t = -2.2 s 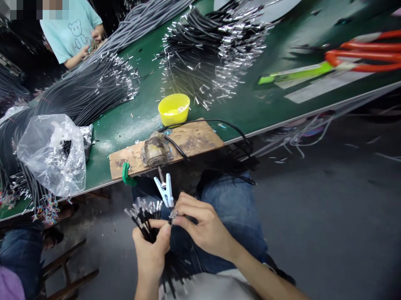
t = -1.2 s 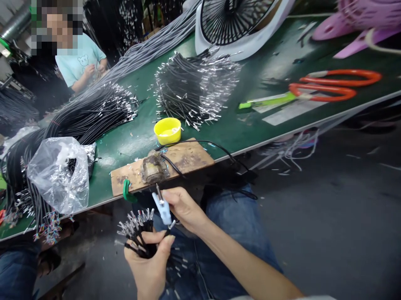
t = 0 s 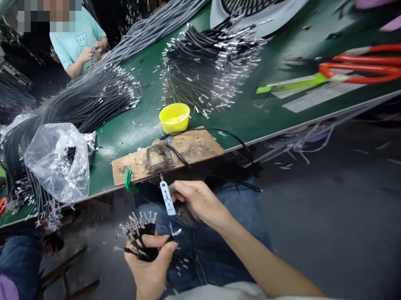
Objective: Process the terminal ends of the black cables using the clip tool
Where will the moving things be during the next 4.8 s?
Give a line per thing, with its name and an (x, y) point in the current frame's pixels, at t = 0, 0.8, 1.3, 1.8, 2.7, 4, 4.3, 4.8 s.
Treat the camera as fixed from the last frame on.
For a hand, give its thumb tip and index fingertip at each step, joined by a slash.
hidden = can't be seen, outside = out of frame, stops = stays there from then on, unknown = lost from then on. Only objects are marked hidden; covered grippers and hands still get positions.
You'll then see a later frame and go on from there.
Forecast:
bundle of black cables: (145, 243) (152, 236) (155, 243) (167, 237) (163, 239) (143, 239) (148, 231) (153, 241)
small gray pad: (182, 208) (184, 204) (171, 222) hidden hidden hidden hidden (186, 210)
left hand: (171, 238)/(168, 241) (172, 232)/(172, 229) (166, 227)/(170, 226) (179, 232)/(184, 234) (169, 228)/(178, 242) (169, 233)/(170, 236) (174, 226)/(174, 229) (172, 233)/(170, 223)
right hand: (167, 187)/(171, 204) (183, 201)/(180, 206) (172, 215)/(173, 223) (164, 237)/(166, 239) (172, 216)/(171, 225) (164, 181)/(166, 197) (162, 179)/(173, 195) (185, 205)/(197, 225)

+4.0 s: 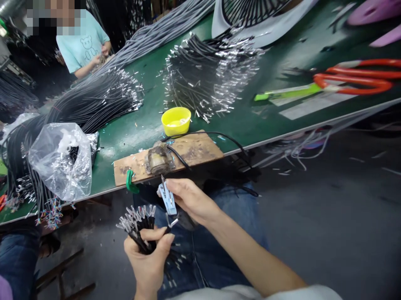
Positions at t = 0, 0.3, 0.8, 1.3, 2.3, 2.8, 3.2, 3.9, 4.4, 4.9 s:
bundle of black cables: (143, 238) (148, 230) (153, 240) (156, 237) (158, 236) (145, 238) (147, 229) (153, 238) (145, 239) (132, 229)
small gray pad: hidden hidden (186, 210) (183, 214) (177, 222) (153, 188) (162, 195) (178, 207) (169, 200) (158, 193)
left hand: (169, 233)/(169, 235) (173, 226)/(174, 228) (171, 233)/(169, 223) (179, 236)/(179, 238) (174, 230)/(179, 238) (170, 237)/(170, 238) (170, 224)/(172, 226) (161, 232)/(169, 245) (166, 235)/(165, 235) (150, 219)/(151, 217)
right hand: (165, 181)/(167, 197) (163, 179)/(174, 196) (185, 206)/(196, 226) (173, 223)/(178, 242) (177, 220)/(178, 230) (172, 182)/(161, 196) (166, 177)/(164, 198) (182, 214)/(177, 220) (173, 190)/(170, 206) (168, 182)/(159, 198)

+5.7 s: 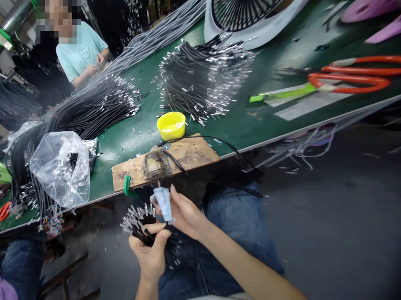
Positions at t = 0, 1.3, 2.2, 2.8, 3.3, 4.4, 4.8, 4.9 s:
bundle of black cables: (145, 233) (153, 244) (151, 239) (144, 239) (148, 246) (155, 245) (156, 243) (153, 250)
small gray pad: (154, 200) (165, 225) hidden hidden (185, 215) (167, 228) (171, 228) (171, 227)
left hand: (163, 228)/(166, 227) (164, 236)/(173, 250) (174, 238)/(172, 241) (169, 232)/(169, 231) (168, 240)/(168, 233) (163, 239)/(172, 253) (167, 238)/(177, 253) (172, 242)/(177, 248)
right hand: (171, 186)/(157, 199) (166, 224)/(167, 235) (167, 215)/(172, 222) (158, 184)/(164, 198) (181, 202)/(192, 223) (169, 225)/(167, 237) (167, 226)/(171, 236) (168, 223)/(174, 237)

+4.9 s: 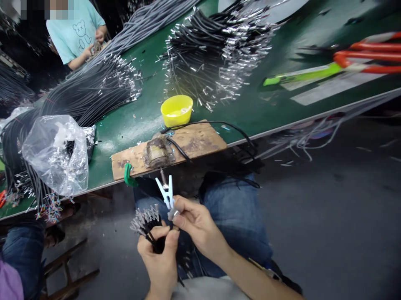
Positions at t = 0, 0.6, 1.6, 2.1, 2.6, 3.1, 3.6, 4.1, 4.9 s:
bundle of black cables: (154, 236) (149, 227) (147, 231) (156, 229) (157, 230) (159, 231) (152, 227) (145, 220) (162, 228)
small gray pad: (173, 214) hidden (189, 199) (171, 226) (175, 219) (178, 213) hidden hidden (171, 221)
left hand: (173, 228)/(177, 234) (173, 227)/(175, 229) (170, 227)/(172, 222) (176, 233)/(176, 246) (165, 223)/(175, 238) (172, 225)/(185, 239) (178, 229)/(180, 226) (170, 217)/(173, 215) (177, 227)/(185, 228)
right hand: (171, 210)/(176, 224) (170, 203)/(170, 210) (182, 183)/(188, 202) (169, 215)/(173, 233) (171, 211)/(168, 222) (173, 210)/(180, 223) (174, 201)/(171, 205) (165, 170)/(159, 188) (167, 222)/(170, 227)

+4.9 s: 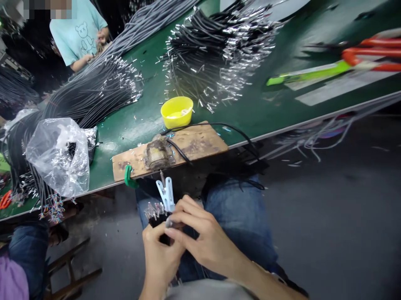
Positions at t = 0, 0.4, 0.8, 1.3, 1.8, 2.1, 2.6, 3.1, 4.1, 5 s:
bundle of black cables: (162, 231) (157, 228) (158, 228) (154, 228) (141, 226) (146, 221) (151, 235) (145, 234) (155, 236) (170, 230)
small gray pad: (170, 223) (175, 214) (175, 216) (174, 219) (157, 188) (168, 197) (184, 210) (203, 137) hidden hidden
left hand: (177, 230)/(186, 230) (174, 225)/(176, 226) (172, 223)/(183, 239) (172, 225)/(175, 230) (166, 225)/(168, 228) (170, 219)/(173, 225) (178, 237)/(178, 241) (151, 233)/(165, 245) (166, 236)/(170, 230) (174, 233)/(182, 239)
right hand: (167, 224)/(170, 230) (173, 211)/(178, 222) (177, 214)/(173, 217) (173, 220)/(174, 226) (162, 177)/(164, 194) (164, 176)/(170, 193) (181, 195)/(188, 214) (190, 145)/(191, 142) (165, 266)/(155, 243) (172, 222)/(176, 222)

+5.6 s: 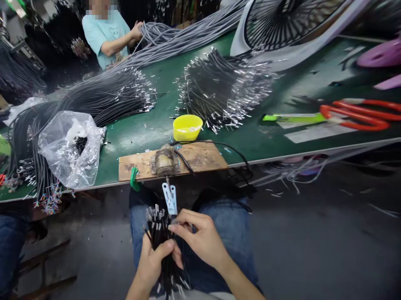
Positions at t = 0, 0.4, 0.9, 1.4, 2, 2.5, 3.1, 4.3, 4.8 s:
bundle of black cables: (160, 240) (155, 236) (158, 234) (154, 231) (145, 228) (148, 231) (151, 235) (151, 233) (145, 223)
small gray pad: (174, 223) (171, 221) (174, 219) (178, 220) hidden hidden (172, 222) (176, 220) (163, 191)
left hand: (172, 238)/(172, 239) (171, 232)/(169, 233) (173, 231)/(175, 239) (172, 228)/(170, 235) (169, 224)/(163, 225) unknown
right hand: (167, 219)/(178, 236) (176, 219)/(172, 232) (174, 222)/(174, 228) (179, 219)/(173, 224) (167, 182)/(168, 197) (187, 188)/(176, 198) (172, 220)/(170, 231) (174, 218)/(172, 224) (170, 183)/(162, 197)

